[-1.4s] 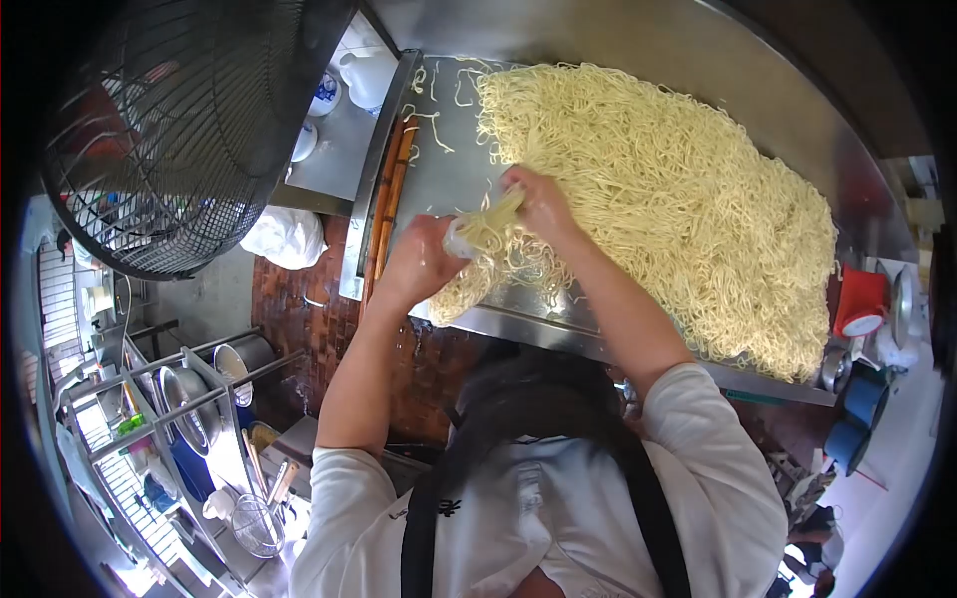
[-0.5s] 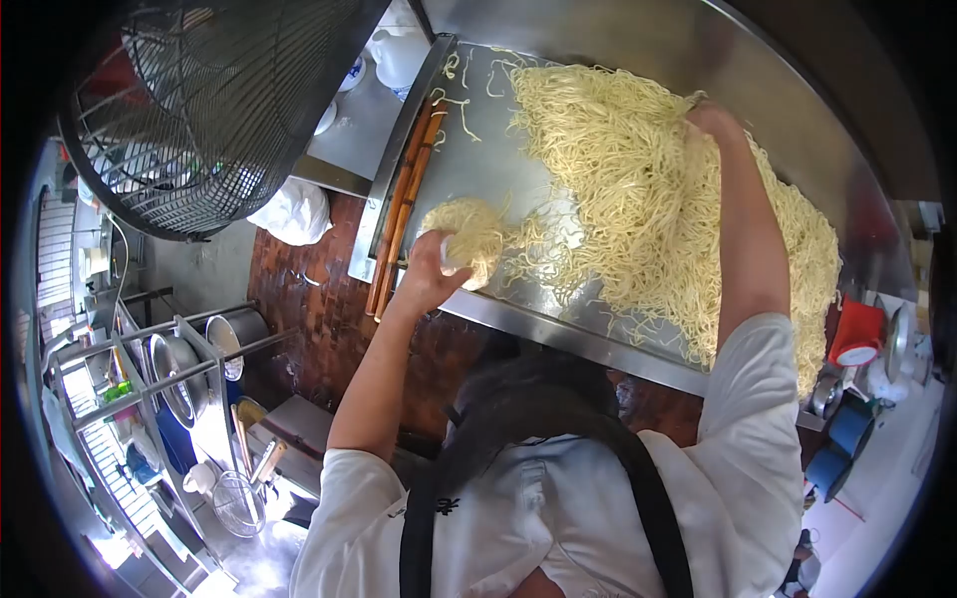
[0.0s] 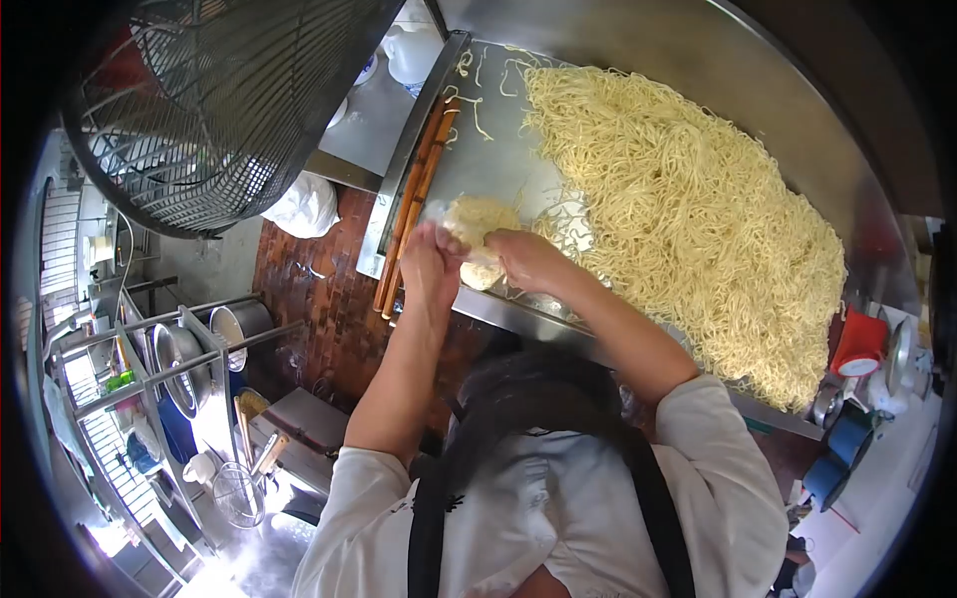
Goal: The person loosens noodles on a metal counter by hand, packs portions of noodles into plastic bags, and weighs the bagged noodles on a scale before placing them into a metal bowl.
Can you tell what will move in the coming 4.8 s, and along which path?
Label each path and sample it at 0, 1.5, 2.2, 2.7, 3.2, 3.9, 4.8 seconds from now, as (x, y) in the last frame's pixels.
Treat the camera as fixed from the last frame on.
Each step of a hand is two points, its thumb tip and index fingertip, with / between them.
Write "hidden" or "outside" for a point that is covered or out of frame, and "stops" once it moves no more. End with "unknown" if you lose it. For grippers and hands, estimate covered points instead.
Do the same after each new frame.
clear plastic bag of noodles: (478, 244) (774, 465) hidden (908, 408) (905, 403) (880, 461) (807, 438)
left hand: (434, 227)/(437, 230) (796, 435)/(784, 437) unknown
right hand: (503, 259)/(492, 242) (794, 463)/(799, 451) unknown

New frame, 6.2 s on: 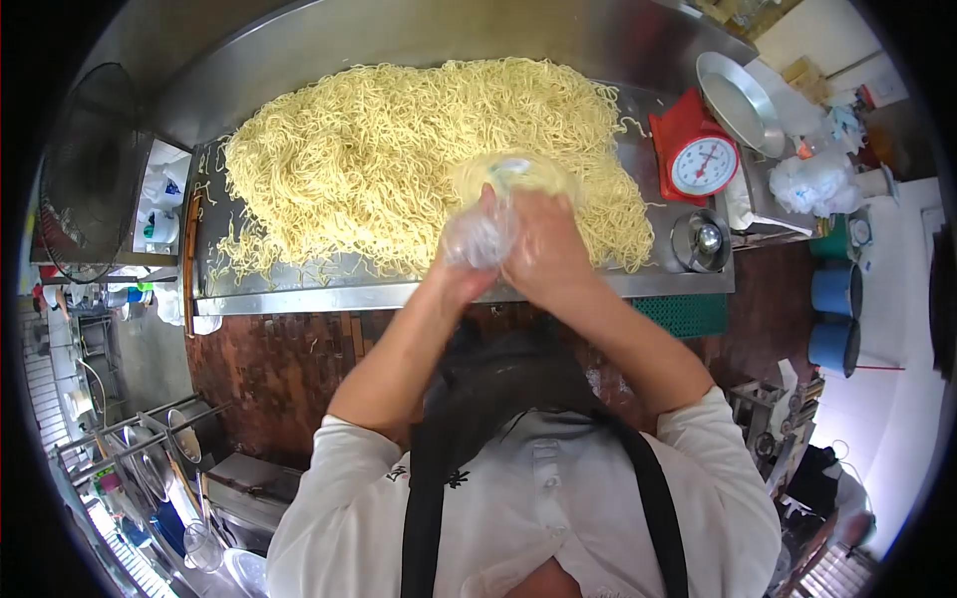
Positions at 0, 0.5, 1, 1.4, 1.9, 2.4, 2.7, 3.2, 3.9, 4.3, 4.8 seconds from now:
clear plastic bag of noodles: (505, 197) (502, 261) (486, 262) (504, 268) (572, 268) (606, 249) (606, 251) (610, 259) (483, 567) outside outside
clear plastic bag: hidden hidden hidden hidden hidden hidden hidden (861, 175) (499, 315) (346, 522) (313, 446)
left hand: (484, 191)/(515, 196) (492, 252)/(492, 250) (480, 253)/(478, 236) (498, 252)/(498, 246) (522, 268)/(522, 256) (527, 261)/(520, 257) (527, 266)/(523, 261) (532, 272)/(529, 265) (471, 543)/(463, 544) outside (283, 447)/(284, 438)
right hand: (511, 235)/(504, 206) (500, 225)/(502, 227) (496, 249)/(496, 228) (505, 264)/(498, 245) (549, 254)/(549, 245) (849, 178)/(852, 173) (847, 174)/(848, 172) (884, 170)/(886, 171) (516, 332)/(504, 325) (357, 501)/(345, 499) (291, 392)/(283, 393)

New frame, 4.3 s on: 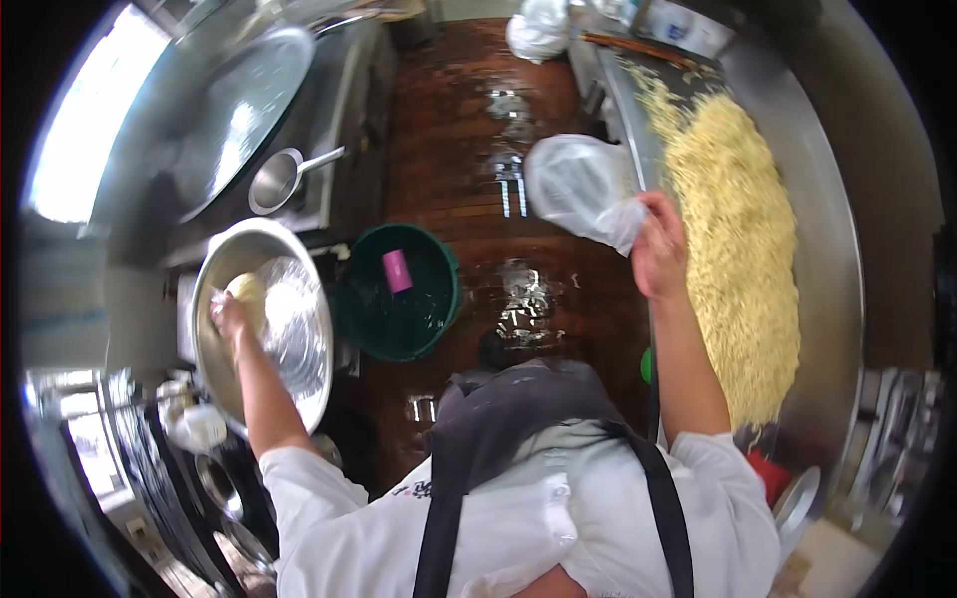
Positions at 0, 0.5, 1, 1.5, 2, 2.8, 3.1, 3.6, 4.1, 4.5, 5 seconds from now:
clear plastic bag of noodles: (244, 303) (318, 217) hidden hidden hidden hidden hidden hidden hidden hidden hidden
clear plastic bag: (583, 187) (601, 163) (637, 107) (654, 64) (651, 60) (680, 51) (746, 70) (738, 71) (710, 74) (684, 90) (705, 38)
handful of yellow noodles: hidden hidden (728, 134) (760, 92) (745, 109) (797, 51) (784, 58) (725, 77) (703, 75) (683, 89) (705, 35)
left hand: (230, 288)/(219, 294) (580, 126)/(582, 129) (627, 76)/(619, 74) (652, 39)/(648, 37) (655, 43)/(653, 40) (696, 37)/(691, 37) (754, 56)/(749, 52) (717, 71)/(721, 70) (706, 95)/(712, 96) (692, 97)/(702, 101) (699, 31)/(710, 34)
right hand: (643, 216)/(639, 201) (670, 164)/(665, 154) (718, 141)/(722, 123) (760, 98)/(770, 89) (740, 106)/(748, 101) (801, 48)/(814, 51) (788, 57)/(800, 59) (723, 82)/(726, 82) (708, 83)/(709, 82) (697, 115)/(703, 112) (747, 152)/(752, 158)

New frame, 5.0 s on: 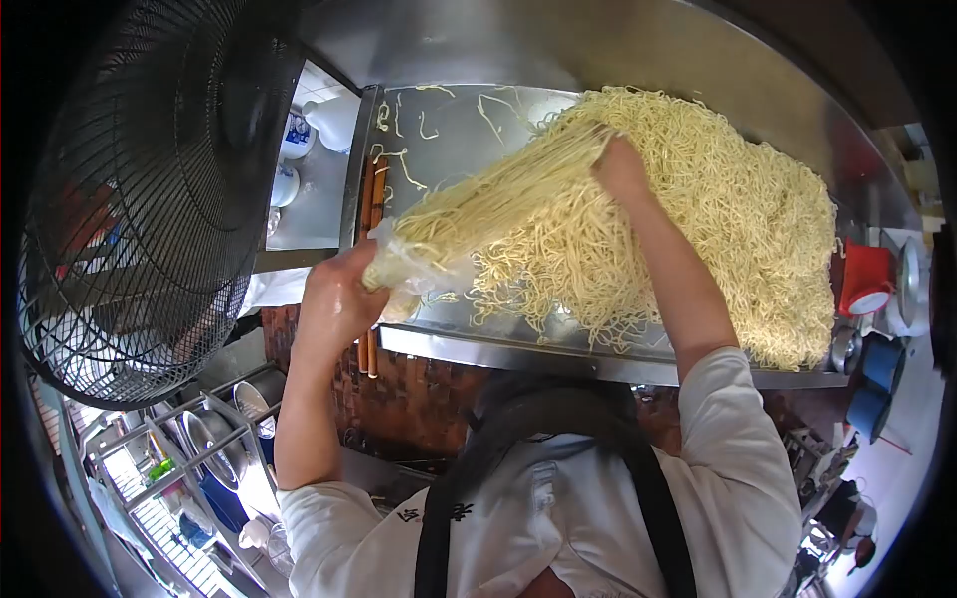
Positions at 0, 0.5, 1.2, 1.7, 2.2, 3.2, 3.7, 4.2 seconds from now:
clear plastic bag: (404, 274) (425, 254) (453, 266) (430, 342) (424, 314) (457, 294) (469, 270) (466, 320)
handful of yellow noodles: (401, 281) (427, 249) (449, 266) (429, 346) (426, 316) (461, 306) (468, 275) (466, 326)
left hand: (384, 285)/(384, 248) (462, 291)/(446, 270) (485, 256)/(474, 223) (427, 295)/(424, 265) (411, 276)/(413, 248) (418, 251)/(424, 248) (480, 288)/(468, 242) (470, 286)/(465, 262)
right hand: (597, 161)/(603, 150) (480, 212)/(464, 203) (527, 255)/(498, 229) (495, 184)/(485, 165) (654, 88)/(654, 76) (463, 277)/(448, 253) (476, 269)/(470, 253) (482, 258)/(476, 238)

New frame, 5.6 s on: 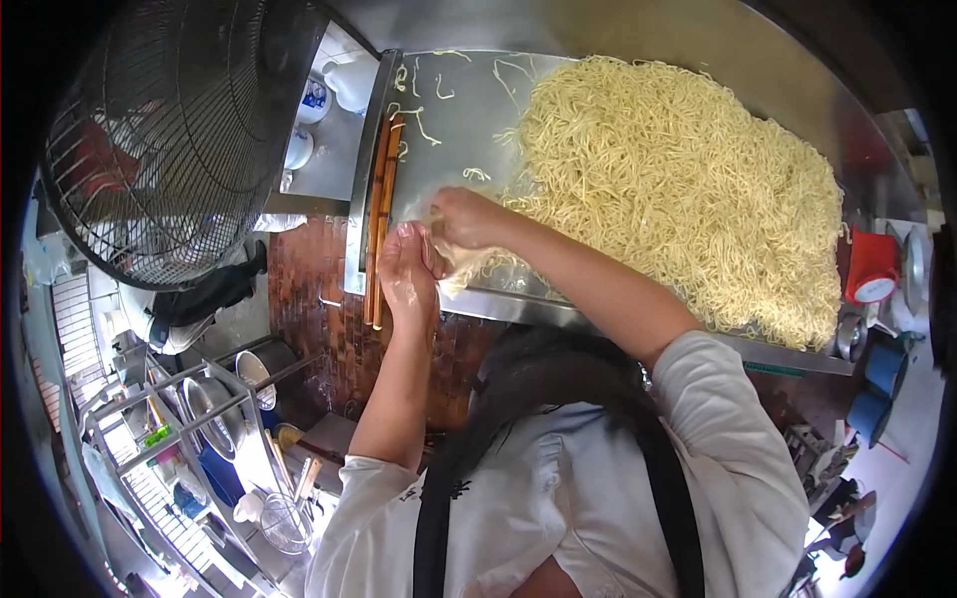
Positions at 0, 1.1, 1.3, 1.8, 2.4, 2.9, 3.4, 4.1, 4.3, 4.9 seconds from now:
clear plastic bag: (449, 254) (455, 252) (436, 268) (567, 318) (788, 397) (917, 379) (933, 324) (932, 325) (931, 322) (869, 385)
handful of yellow noodles: (461, 262) (457, 253) (444, 267) (557, 318) (778, 393) (908, 370) (930, 316) (930, 328) (930, 328) (859, 379)
left hand: (402, 220)/(422, 226) (409, 242)/(425, 242) (384, 230)/(408, 227) (547, 287)/(567, 296) (790, 362)/(786, 350) unknown
right hand: (450, 245)/(437, 234) (485, 263)/(492, 241) (435, 250)/(423, 241) (630, 279)/(621, 256) (821, 408)/(817, 402) unknown

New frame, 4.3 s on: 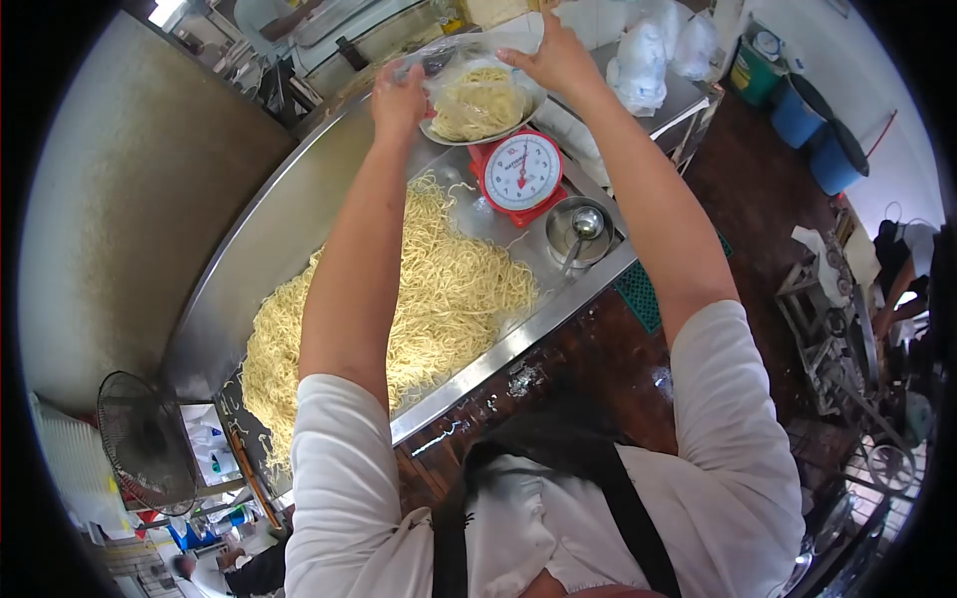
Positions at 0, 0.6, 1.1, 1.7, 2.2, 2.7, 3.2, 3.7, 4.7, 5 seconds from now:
clear plastic bag: (477, 97) (436, 340) (404, 383) (403, 371) (295, 398) (368, 401) (404, 406) (388, 414) (390, 416) (409, 415)
handful of yellow noodles: (478, 103) (450, 341) (420, 387) (421, 385) (315, 391) (375, 385) (415, 402) (402, 416) (404, 413) (420, 413)
left hand: (423, 65)/(410, 66) (372, 330)/(386, 341) (375, 383)/(366, 369) (382, 370)/(390, 363) (258, 383)/(293, 381) (367, 384)/(381, 389) (394, 390)/(403, 398) (397, 425)/(377, 409) (381, 409)/(383, 408) (386, 402)/(391, 394)
right hand: (521, 38)/(534, 29) (478, 276)/(475, 283) (404, 369)/(402, 352) (402, 390)/(401, 375) (289, 410)/(270, 392) (371, 415)/(366, 412) (392, 370)/(391, 363) (387, 406)/(383, 401) (379, 401)/(386, 405) (384, 389)/(379, 383)

